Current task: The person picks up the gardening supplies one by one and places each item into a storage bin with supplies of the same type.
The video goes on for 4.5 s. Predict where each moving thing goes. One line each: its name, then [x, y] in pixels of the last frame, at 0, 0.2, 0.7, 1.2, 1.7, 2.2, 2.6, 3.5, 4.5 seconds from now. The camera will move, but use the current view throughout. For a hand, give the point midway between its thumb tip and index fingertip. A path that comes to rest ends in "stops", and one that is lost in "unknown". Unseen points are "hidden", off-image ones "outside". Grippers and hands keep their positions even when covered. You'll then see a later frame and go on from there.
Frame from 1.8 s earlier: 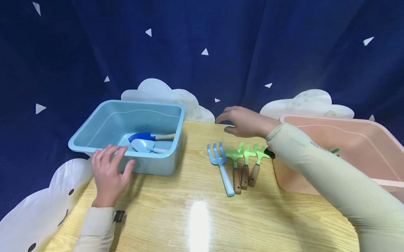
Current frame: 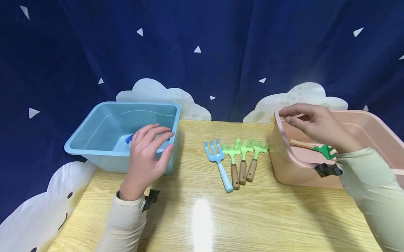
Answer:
left hand: [175, 139] [191, 135] [225, 134] [249, 142] [252, 148] [254, 159] [242, 164] [225, 163] [221, 164]
right hand: [283, 116] [290, 116] [307, 122] [336, 130] [359, 150] [351, 167] [355, 167] stops

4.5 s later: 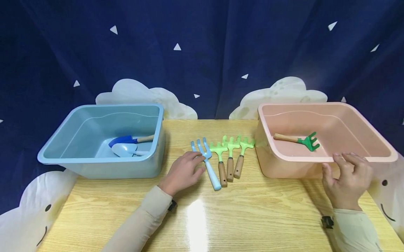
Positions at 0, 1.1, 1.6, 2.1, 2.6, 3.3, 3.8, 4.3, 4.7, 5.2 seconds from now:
light blue garden fork: [207, 162] [198, 158] [191, 151] [190, 149] [192, 152] [194, 155] [195, 155] [199, 155] [200, 154] [201, 153]
left hand: [207, 163] [208, 169] [197, 154] [195, 156] [193, 164] [190, 165] [189, 165] [191, 163] [193, 162] [195, 161]

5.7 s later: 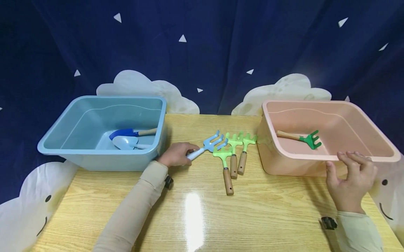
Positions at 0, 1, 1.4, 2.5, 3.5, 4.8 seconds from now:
light blue garden fork: [204, 149] [207, 149] [208, 148] [215, 136] [242, 119] [293, 112]
left hand: [197, 156] [201, 157] [201, 155] [207, 146] [229, 129] [272, 120]

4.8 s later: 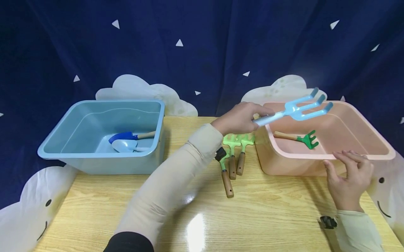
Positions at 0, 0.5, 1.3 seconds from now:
light blue garden fork: [288, 112] [314, 121] [322, 127]
left hand: [268, 120] [288, 128] [299, 132]

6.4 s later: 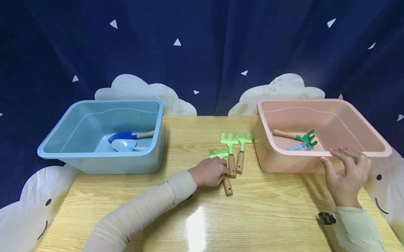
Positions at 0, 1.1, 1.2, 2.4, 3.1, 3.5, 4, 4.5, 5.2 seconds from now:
light green rake with wooden handle: [223, 171] [211, 162] [211, 161] [208, 155] stops
left hand: [228, 176] [216, 169] [215, 169] [204, 162] stops

